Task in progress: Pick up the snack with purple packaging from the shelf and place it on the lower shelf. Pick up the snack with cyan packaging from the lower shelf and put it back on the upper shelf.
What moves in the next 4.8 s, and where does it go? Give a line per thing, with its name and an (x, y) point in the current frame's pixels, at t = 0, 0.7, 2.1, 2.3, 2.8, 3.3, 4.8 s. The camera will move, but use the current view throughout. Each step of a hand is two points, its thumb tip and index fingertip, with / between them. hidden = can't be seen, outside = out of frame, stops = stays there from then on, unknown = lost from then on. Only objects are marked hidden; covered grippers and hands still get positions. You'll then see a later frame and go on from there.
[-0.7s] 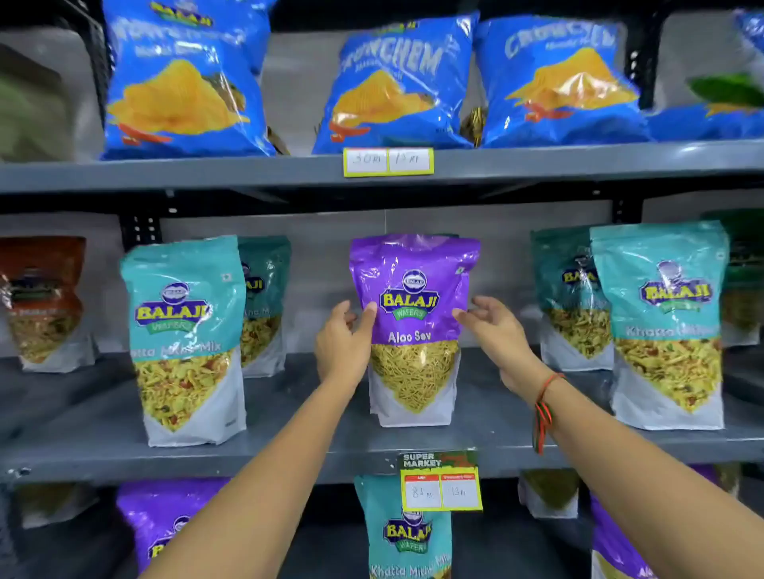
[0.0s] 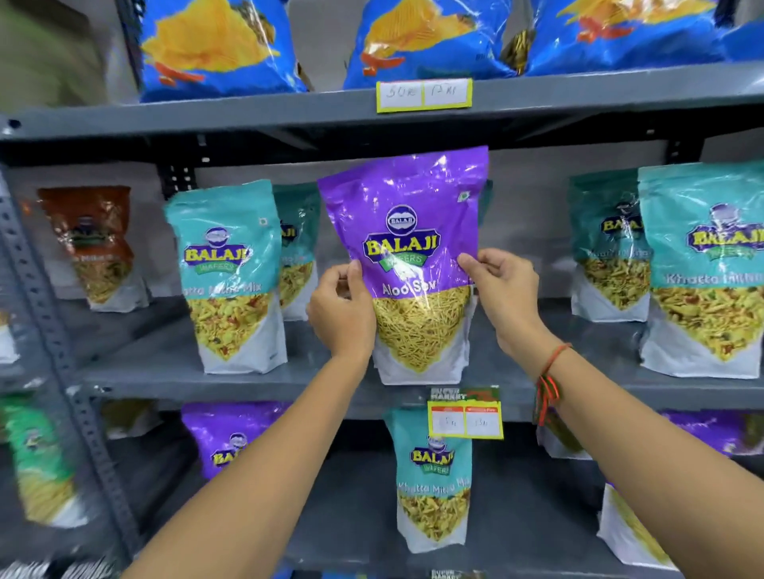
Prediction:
purple Aloo Sev snack pouch: (412, 270) (309, 497) (329, 468) stops
cyan Khatta Mitha snack pouch: (432, 480) (432, 480) (435, 478) (444, 517) (429, 437) (423, 277) (455, 275)
left hand: (352, 261)/(360, 273) (252, 490)/(259, 497) (405, 475)/(405, 486) (406, 514)/(406, 533) (368, 427)/(370, 439) (378, 260)/(377, 266) (429, 352)/(411, 326)
right hand: (459, 251)/(465, 274) (352, 477)/(361, 498) (472, 474)/(471, 483) (481, 510)/(481, 526) (482, 422)/(483, 439) (465, 264)/(464, 276) (468, 345)/(495, 301)

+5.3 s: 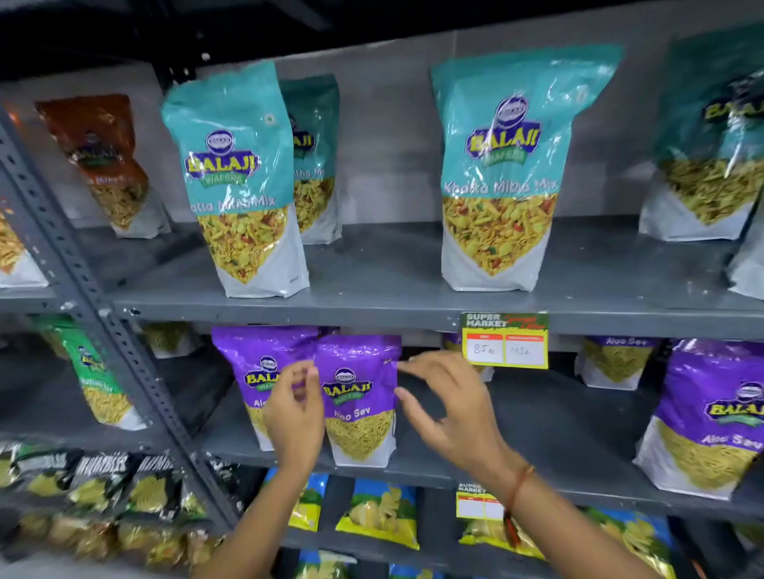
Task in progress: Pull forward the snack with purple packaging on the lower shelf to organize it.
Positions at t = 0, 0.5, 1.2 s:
purple Aloo Sev snack pouch: (357, 401) (357, 401) (470, 402)
left hand: (314, 370)/(315, 364) (343, 454)/(333, 440) (460, 443)/(443, 430)
right hand: (402, 387)/(403, 364) (384, 449)/(388, 433) (495, 443)/(498, 426)

